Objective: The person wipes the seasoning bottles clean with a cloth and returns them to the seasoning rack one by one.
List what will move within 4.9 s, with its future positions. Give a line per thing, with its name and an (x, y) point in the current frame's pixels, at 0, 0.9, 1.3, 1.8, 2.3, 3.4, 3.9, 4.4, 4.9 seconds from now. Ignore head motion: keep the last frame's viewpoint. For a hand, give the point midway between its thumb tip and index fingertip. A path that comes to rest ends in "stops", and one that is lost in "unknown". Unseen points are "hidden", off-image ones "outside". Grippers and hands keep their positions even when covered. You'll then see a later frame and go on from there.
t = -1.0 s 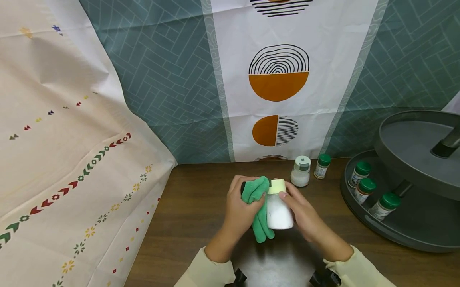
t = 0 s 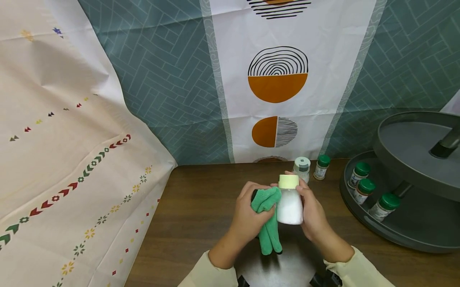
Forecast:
green cleaning cloth: (268, 217) (274, 223) (266, 215) (267, 213) (274, 224) (272, 223) (258, 208) (265, 214) (268, 220)
salt dispenser with yellow lid: (289, 200) (298, 194) (286, 200) (286, 201) (294, 193) (293, 192) (279, 204) (285, 199) (288, 197)
left hand: (272, 198) (280, 203) (270, 194) (270, 193) (281, 204) (280, 205) (261, 187) (270, 194) (276, 201)
right hand: (289, 178) (298, 175) (288, 179) (284, 184) (294, 177) (292, 179) (276, 189) (283, 184) (285, 183)

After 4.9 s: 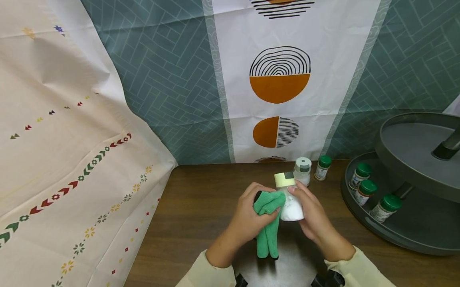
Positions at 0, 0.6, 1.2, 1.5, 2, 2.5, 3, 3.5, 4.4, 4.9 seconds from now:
green cleaning cloth: (269, 221) (256, 207) (272, 227) (268, 221) (260, 209) (268, 212) (272, 219) (274, 222) (272, 220) (267, 214)
salt dispenser with yellow lid: (289, 198) (277, 204) (288, 192) (282, 195) (281, 202) (293, 192) (301, 181) (302, 186) (298, 187) (296, 190)
left hand: (276, 202) (258, 185) (281, 208) (275, 199) (259, 184) (271, 192) (272, 195) (272, 198) (269, 195) (262, 189)
right hand: (286, 183) (276, 189) (288, 179) (280, 182) (278, 186) (289, 181) (301, 174) (300, 175) (297, 178) (295, 180)

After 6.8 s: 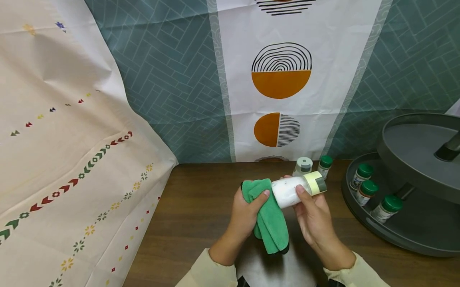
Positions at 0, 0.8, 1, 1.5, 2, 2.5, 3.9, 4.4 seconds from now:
green cleaning cloth: (267, 214) (273, 226) (271, 225) (266, 217) (268, 217) (273, 226) (266, 215) (258, 206)
salt dispenser with yellow lid: (298, 190) (303, 186) (299, 187) (295, 191) (299, 190) (301, 187) (295, 191) (315, 178)
left hand: (264, 189) (276, 202) (273, 199) (262, 190) (268, 191) (276, 202) (263, 188) (251, 180)
right hand: (297, 179) (302, 176) (299, 177) (293, 180) (297, 179) (302, 176) (291, 181) (315, 168)

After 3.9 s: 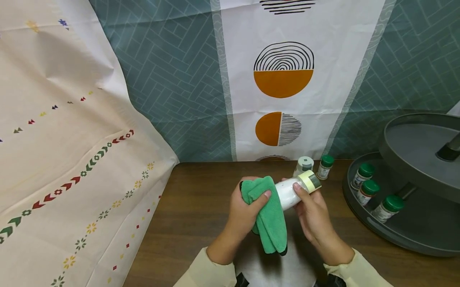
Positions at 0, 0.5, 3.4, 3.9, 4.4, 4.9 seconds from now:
green cleaning cloth: (267, 214) (259, 205) (251, 217) stops
salt dispenser with yellow lid: (297, 191) (317, 178) (443, 154) stops
left hand: (265, 187) (253, 179) (249, 200) stops
right hand: (293, 180) (317, 168) (395, 143) (320, 163) (307, 164) (304, 166)

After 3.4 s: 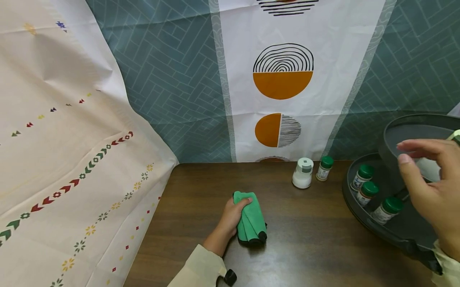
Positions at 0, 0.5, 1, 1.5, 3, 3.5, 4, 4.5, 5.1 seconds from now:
green cleaning cloth: (250, 218) (251, 218) (250, 218) (251, 218) (260, 214) (262, 219) (261, 216) (261, 215) (263, 219)
salt dispenser with pale green lid: (303, 173) (303, 173) (303, 173) (303, 171) (291, 188) (289, 193) (288, 200) (290, 194) (289, 206)
left hand: (248, 202) (249, 202) (250, 202) (249, 201) (266, 191) (272, 198) (269, 195) (269, 195) (273, 197)
right hand: (395, 146) (319, 165) (306, 165) (303, 167) (280, 189) (278, 193) (274, 200) (280, 195) (275, 206)

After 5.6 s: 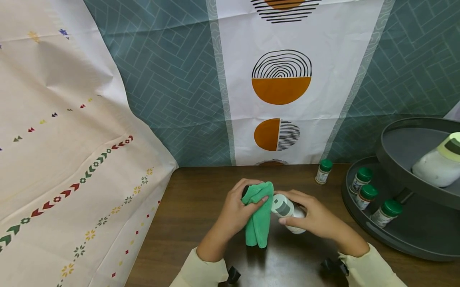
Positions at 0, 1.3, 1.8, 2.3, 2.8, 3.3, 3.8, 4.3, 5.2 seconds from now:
green cleaning cloth: (259, 213) (281, 213) (263, 215) (260, 217) (265, 225) (253, 214) (264, 223) (262, 220) (270, 227)
salt dispenser with pale green lid: (289, 214) (296, 206) (284, 212) (283, 215) (291, 208) (276, 217) (289, 212) (286, 210) hidden
left hand: (265, 191) (285, 210) (268, 193) (263, 194) (272, 207) (258, 195) (271, 204) (268, 200) (277, 207)
right hand: (275, 207) (289, 188) (283, 191) (280, 195) (294, 188) (276, 197) (293, 193) (289, 190) unknown

